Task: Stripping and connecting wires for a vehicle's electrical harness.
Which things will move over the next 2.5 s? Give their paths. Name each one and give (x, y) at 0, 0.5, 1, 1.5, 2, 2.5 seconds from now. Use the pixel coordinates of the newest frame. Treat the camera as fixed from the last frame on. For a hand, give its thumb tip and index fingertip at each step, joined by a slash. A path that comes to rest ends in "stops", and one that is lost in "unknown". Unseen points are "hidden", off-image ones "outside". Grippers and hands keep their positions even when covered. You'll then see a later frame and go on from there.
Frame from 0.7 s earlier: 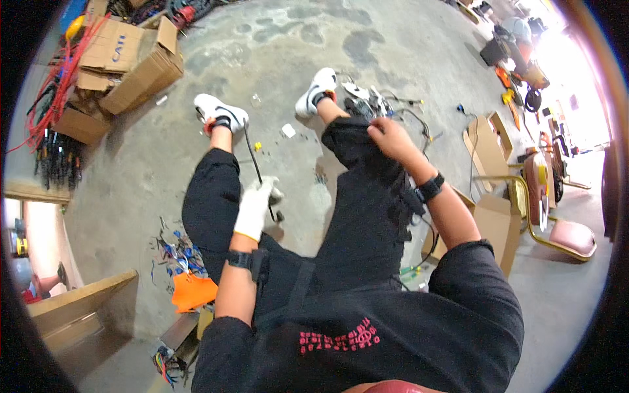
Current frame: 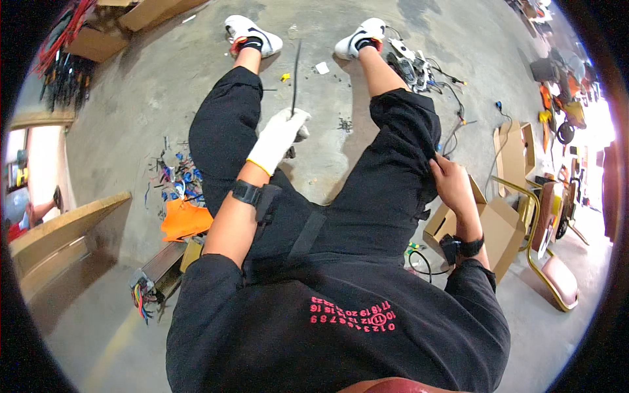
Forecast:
black cable with connector: (293, 106) (301, 108) (318, 118) (299, 77) (296, 68) (269, 41)
left hand: (302, 116)/(307, 121) (308, 120)/(312, 122) (324, 123)/(316, 115) (382, 153)/(363, 115) (390, 165)/(370, 119) (349, 125)/(384, 111)
right hand: (432, 162)/(431, 156) (347, 65)/(336, 70) (357, 84)/(349, 88) (361, 66)/(361, 64) (365, 47)/(360, 47) (354, 37)/(351, 36)

